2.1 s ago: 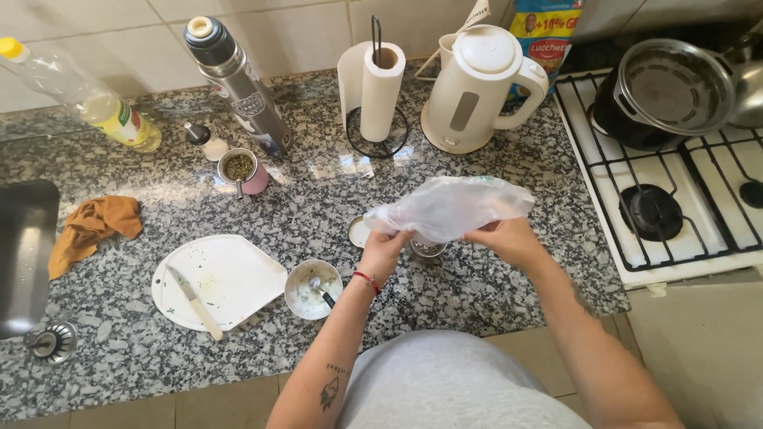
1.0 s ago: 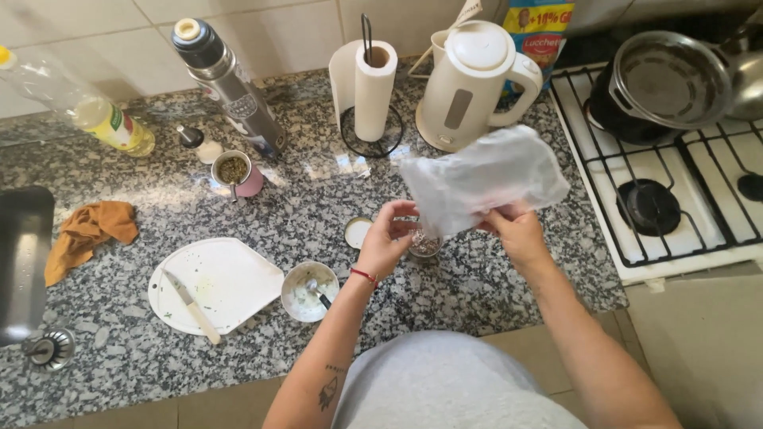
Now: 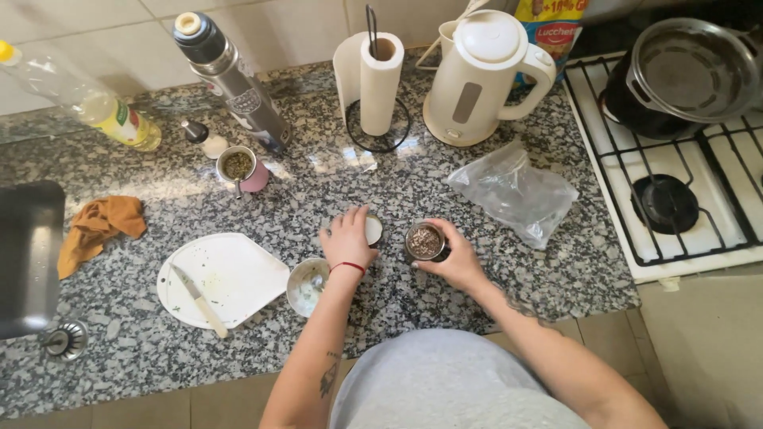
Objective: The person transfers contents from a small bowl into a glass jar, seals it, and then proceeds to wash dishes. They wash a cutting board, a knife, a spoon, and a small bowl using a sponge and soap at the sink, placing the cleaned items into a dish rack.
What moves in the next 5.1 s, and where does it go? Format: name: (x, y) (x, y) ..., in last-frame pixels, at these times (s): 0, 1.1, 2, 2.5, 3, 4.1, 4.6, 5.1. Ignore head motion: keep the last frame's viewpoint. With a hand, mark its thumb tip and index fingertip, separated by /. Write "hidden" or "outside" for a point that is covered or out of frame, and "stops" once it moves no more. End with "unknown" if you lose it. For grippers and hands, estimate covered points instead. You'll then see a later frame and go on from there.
clear plastic bag: (515, 194) (515, 194) (515, 194) (515, 194) (515, 194) (483, 166) (483, 290) (614, 401)
glass jar of seeds: (426, 242) (470, 229) (467, 231) (464, 234) (455, 256) (429, 224) stops
green jar lid: (368, 230) (439, 202) (443, 216) (441, 211) (447, 245) (432, 217) stops
left hand: (377, 254)/(364, 207) (446, 235)/(423, 172) (470, 250)/(432, 180) (456, 243)/(445, 178) (474, 269)/(456, 213) (463, 247)/(452, 201) (491, 281)/(500, 252) (620, 359)/(612, 383)
right hand: (411, 266)/(426, 220) (432, 254)/(470, 203) (438, 242)/(474, 195) (427, 255)/(462, 209) (433, 281)/(458, 239) (445, 155)/(438, 144) (460, 321)/(455, 288) (686, 412)/(656, 365)

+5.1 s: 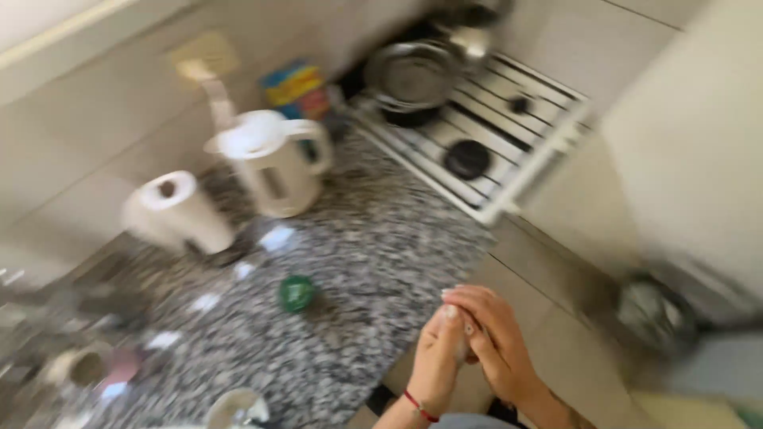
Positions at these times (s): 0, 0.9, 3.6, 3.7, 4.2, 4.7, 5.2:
clear plastic bag: (463, 346) (672, 351) hidden hidden hidden hidden hidden
small white bowl with spoon: (238, 411) (238, 411) (238, 411) (238, 411) (250, 406) (250, 351) (250, 351)
left hand: (453, 311)/(462, 331) (615, 349)/(616, 358) outside outside outside outside outside
right hand: (472, 326)/(447, 305) (682, 372)/(681, 358) outside outside (261, 396)/(258, 382) (202, 372)/(200, 347) outside/(197, 421)

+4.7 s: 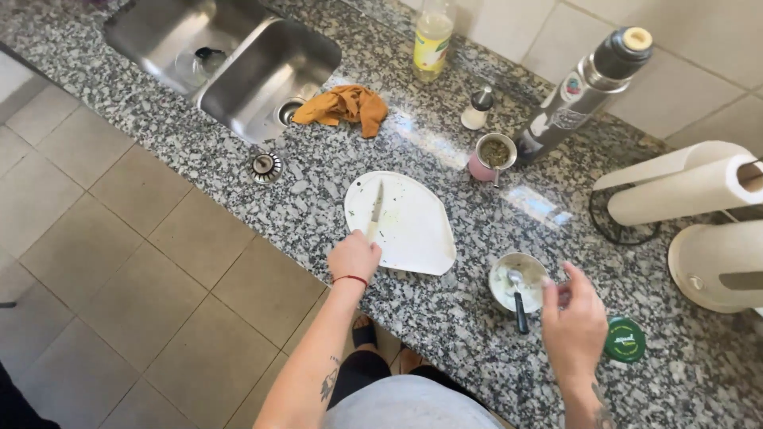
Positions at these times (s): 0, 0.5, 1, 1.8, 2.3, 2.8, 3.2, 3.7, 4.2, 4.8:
cream-handled knife: (376, 217) (269, 246) (203, 162) (272, 106) (277, 98) stops
white cutting board: (401, 223) (411, 228) (330, 176) (284, 111) (293, 118) stops
metal sink strainer: (265, 166) (265, 166) (265, 166) (265, 166) (263, 163) (300, 145) (292, 134) (282, 119) (271, 103) (271, 103)
left hand: (374, 242)/(362, 251) (258, 269)/(254, 279) (165, 162)/(165, 177) (244, 95)/(243, 100) (233, 97)/(240, 98) (204, 96)/(221, 96) (142, 64)/(154, 69) outside/(64, 9) outside outside
right hand: (541, 283)/(558, 267) (446, 250)/(450, 255) (321, 191)/(325, 192) (266, 88)/(276, 83) (239, 146)/(244, 141) (284, 130)/(290, 129) (242, 34)/(257, 24) outside outside outside

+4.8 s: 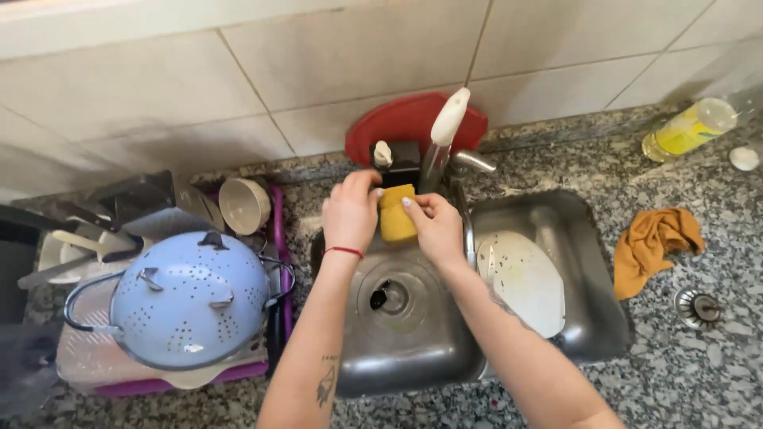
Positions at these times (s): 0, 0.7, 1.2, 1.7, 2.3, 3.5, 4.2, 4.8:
yellow sponge: (397, 212) (384, 195) (452, 273) (439, 284) (431, 270) (407, 287) hidden hidden
clear glass plate: (395, 298) (395, 298) (398, 293) (406, 316) (437, 305) (439, 292) (436, 293) (443, 289)
left hand: (380, 192)/(379, 175) (357, 178)/(379, 148) (381, 318)/(369, 319) (382, 335)/(363, 291) (416, 340)/(389, 281) (405, 287)/(392, 263) (421, 300)/(425, 262) (429, 325)/(428, 328)
right hand: (407, 199)/(411, 196) (396, 190)/(400, 192) (445, 268)/(441, 263) (427, 287)/(438, 281) (430, 284)/(431, 268) (404, 305)/(403, 284) (473, 291)/(463, 283) (496, 263)/(458, 278)

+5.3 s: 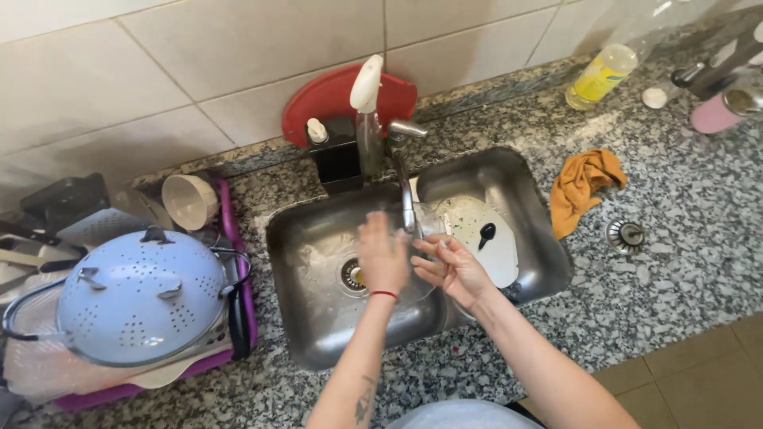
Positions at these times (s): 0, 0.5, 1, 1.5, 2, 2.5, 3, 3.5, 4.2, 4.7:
clear glass plate: (411, 250) (389, 261) (381, 268) (360, 264) (379, 251) (392, 269) (364, 255) (398, 266) (355, 319) (329, 327)
left hand: (400, 234)/(380, 215) (434, 234)/(431, 226) (346, 250)/(345, 241) (404, 291)/(405, 272) (429, 264)/(418, 230) (367, 276)/(353, 256) (358, 288)/(315, 255) (374, 295)/(360, 274) (322, 330)/(326, 320) (287, 380)/(293, 352)
right hand: (439, 243)/(430, 238) (424, 255)/(418, 249) (433, 249)/(423, 247) (396, 214)/(389, 220) (418, 222)/(414, 214) (429, 232)/(419, 222) (388, 247)/(388, 243) (429, 237)/(424, 211) (379, 322)/(373, 318) (347, 334)/(345, 328)

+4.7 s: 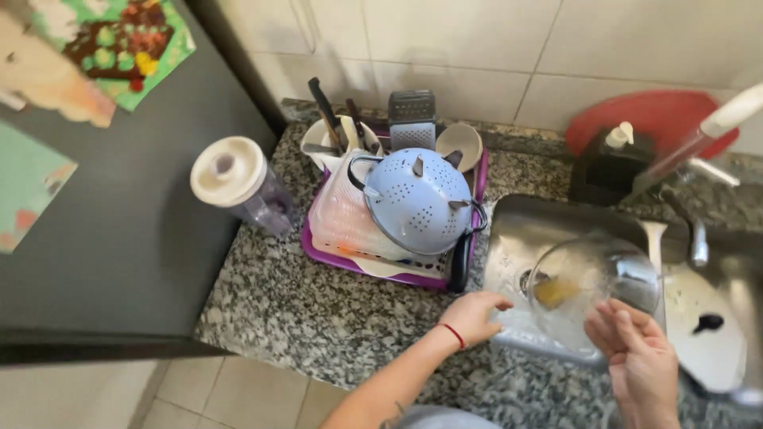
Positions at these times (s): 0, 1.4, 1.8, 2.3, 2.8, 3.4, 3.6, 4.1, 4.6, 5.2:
clear glass plate: (593, 296) (554, 332) (548, 331) (529, 331) (493, 317) (418, 286) (416, 266) (420, 235) (422, 241) hidden
light blue colander: (418, 200) (418, 200) (418, 189) (420, 191) (422, 189) (427, 182) (430, 181) (439, 158) (432, 167) (430, 170)
clear ribbed plastic container: (346, 212) (347, 193) (350, 192) (353, 192) (355, 189) (363, 182) (365, 181) (385, 169) (381, 178) (378, 187)
dark blue plastic strainer: hidden hidden (397, 246) (398, 246) hidden hidden hidden (383, 200) (385, 223) (392, 247)
left hand: (496, 323)/(509, 303) (374, 239)/(388, 244) (383, 232)/(393, 246) (385, 235)/(393, 241) (387, 231)/(389, 236) (380, 216)/(384, 224) (377, 208)/(382, 217) (374, 198)/(387, 204) (372, 226)/(384, 234) (361, 249)/(363, 248)
right hand: (617, 310)/(611, 305) (576, 361)/(577, 355) (568, 364)/(569, 355) (551, 381)/(555, 364) (512, 372)/(517, 356) (437, 324)/(441, 315) (434, 304)/(436, 298) (420, 261)/(421, 256) (399, 237)/(400, 237) (402, 260)/(404, 258)

